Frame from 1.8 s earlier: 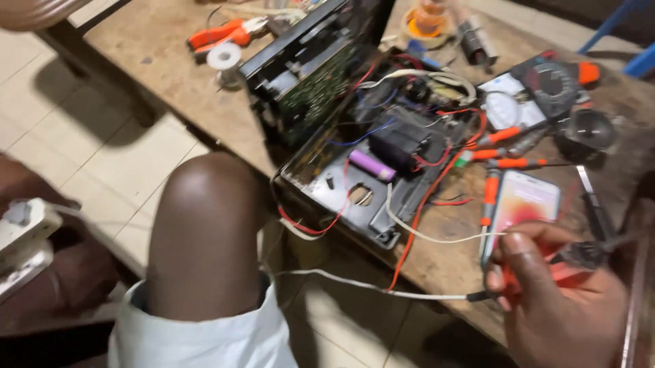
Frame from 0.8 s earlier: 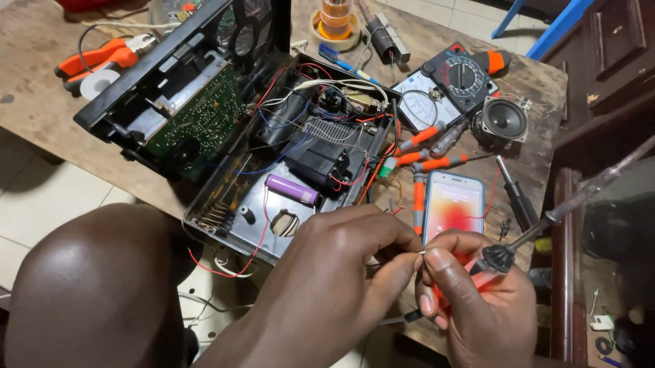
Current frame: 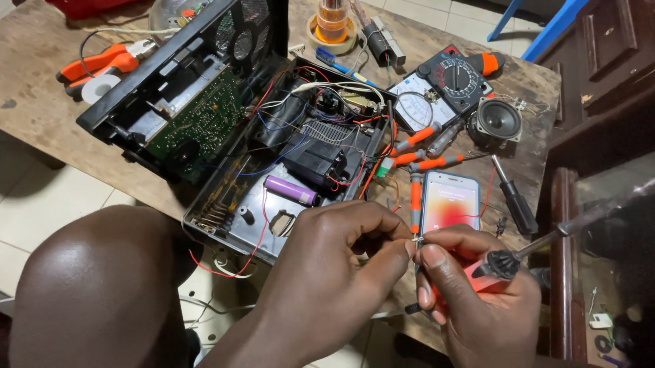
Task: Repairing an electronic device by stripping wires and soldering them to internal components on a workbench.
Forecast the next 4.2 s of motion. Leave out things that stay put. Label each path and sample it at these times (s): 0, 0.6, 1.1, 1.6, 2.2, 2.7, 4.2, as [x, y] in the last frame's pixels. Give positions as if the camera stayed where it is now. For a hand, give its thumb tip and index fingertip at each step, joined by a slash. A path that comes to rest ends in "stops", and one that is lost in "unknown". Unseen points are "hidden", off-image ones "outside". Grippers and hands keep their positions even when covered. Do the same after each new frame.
left hand: [400, 252]/[404, 252] [401, 253]/[402, 255] [406, 259]/[406, 255] [406, 258]/[405, 271] [407, 252]/[412, 256] [405, 254]/[412, 261] [410, 269]/[404, 263]
right hand: [431, 259]/[431, 243] [432, 259]/[433, 243] [438, 257]/[434, 251] [438, 262]/[436, 251] [440, 254]/[433, 247] [439, 256]/[435, 241] [434, 260]/[427, 263]

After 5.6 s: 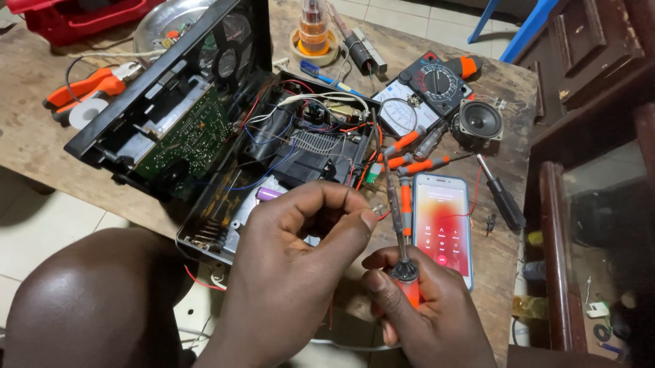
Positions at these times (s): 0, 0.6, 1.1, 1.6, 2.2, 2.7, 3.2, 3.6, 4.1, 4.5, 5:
soldering iron with red handle: [404, 271] [409, 265] [413, 259] [409, 265] [406, 261] [402, 269] [398, 268] [395, 268] [395, 272] [423, 262] [518, 228]
thin white wire: [376, 210] [390, 219] [406, 229] [394, 216] [379, 202] [378, 202] [371, 199] [369, 198] [374, 204] [366, 197] [367, 197]
left hand: [360, 225]/[368, 229] [388, 231]/[389, 207] [397, 244]/[402, 221] [383, 235]/[385, 218] [375, 222]/[373, 217] [371, 220]/[374, 216] [365, 217]/[367, 214] [361, 218]/[368, 210] [367, 221]/[371, 217] [358, 216]/[366, 210] [360, 214]/[367, 209]
right hand: [375, 280]/[369, 273] [387, 275]/[377, 286] [391, 273]/[385, 291] [383, 273]/[369, 282] [373, 265]/[372, 272] [366, 270]/[364, 278] [365, 270]/[361, 272] [362, 269]/[359, 272] [356, 273]/[355, 277] [389, 264]/[388, 256] [483, 245]/[489, 231]

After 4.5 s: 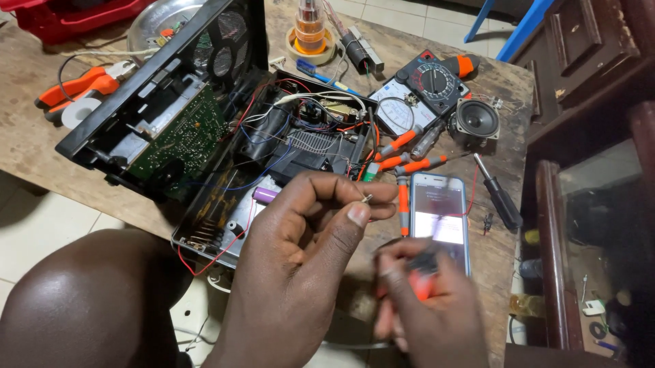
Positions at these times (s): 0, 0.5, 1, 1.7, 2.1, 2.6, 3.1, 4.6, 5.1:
soldering iron with red handle: [423, 264] [518, 230] [520, 235] [518, 227] [504, 231] [481, 242] [505, 235] [504, 225] [532, 224]
right hand: [388, 265]/[387, 257] [483, 246]/[489, 232] [469, 270]/[505, 267] [485, 251]/[476, 234] [477, 260]/[459, 233] [466, 274]/[442, 255] [477, 263]/[460, 248] [478, 245]/[471, 207] [491, 241]/[492, 234]

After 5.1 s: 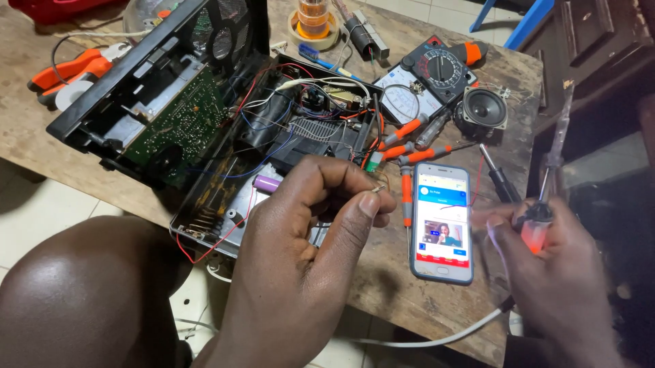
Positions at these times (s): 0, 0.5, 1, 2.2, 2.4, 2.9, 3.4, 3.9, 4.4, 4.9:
soldering iron with red handle: [538, 214] [486, 225] [505, 220] [494, 214] [520, 216] [525, 224] [446, 239] [441, 241] [442, 246] [489, 230]
thin white wire: [377, 189] [374, 190] [374, 189] [380, 191] [381, 192] [392, 203] [391, 209] [412, 223] [420, 229] [416, 219]
left hand: [370, 205]/[376, 202] [368, 206]/[375, 201] [368, 206]/[374, 203] [373, 209]/[378, 205] [373, 208]/[378, 205] [382, 221]/[388, 216] [382, 225]/[385, 224] [404, 239]/[406, 238] [411, 246]/[407, 234] [407, 236]/[404, 227]
right hand: [496, 232]/[497, 224] [443, 258]/[482, 235] [460, 233]/[474, 238] [475, 237]/[459, 192] [489, 234]/[491, 185] [476, 234]/[497, 234] [420, 253]/[413, 248] [423, 246]/[400, 246] [423, 252]/[405, 242] [443, 244]/[457, 247]

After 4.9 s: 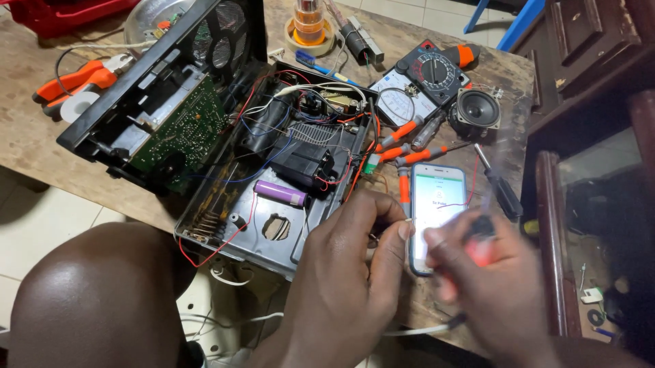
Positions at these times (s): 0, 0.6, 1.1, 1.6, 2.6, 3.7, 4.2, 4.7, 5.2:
soldering iron with red handle: [481, 229] [509, 231] [532, 215] [530, 211] [498, 227] [419, 265] [415, 260] [520, 225] [499, 234]
thin white wire: [408, 220] [402, 214] [404, 215] [404, 218] [404, 219] [386, 205] [379, 200] [355, 180] [360, 183]
left hand: [400, 236]/[397, 228] [393, 229]/[390, 221] [391, 233]/[389, 221] [392, 236]/[390, 224] [390, 235]/[389, 225] [383, 222]/[385, 216] [372, 221]/[374, 208] [351, 197]/[357, 191] [356, 201]/[360, 196]
right hand: [437, 244]/[450, 247] [466, 269]/[492, 265] [482, 247]/[498, 242] [480, 241]/[495, 239] [454, 242]/[471, 252] [390, 284]/[383, 248] [389, 279]/[396, 275] [470, 250]/[488, 250] [452, 274]/[480, 258]

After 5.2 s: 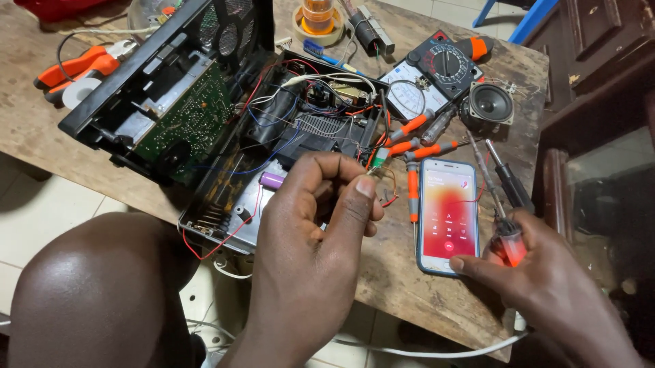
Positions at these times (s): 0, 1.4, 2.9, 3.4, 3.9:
soldering iron with red handle: [508, 229] [516, 217] [526, 224] stops
right hand: [458, 268]/[487, 253] [465, 254]/[496, 235] [476, 267]/[497, 251] stops

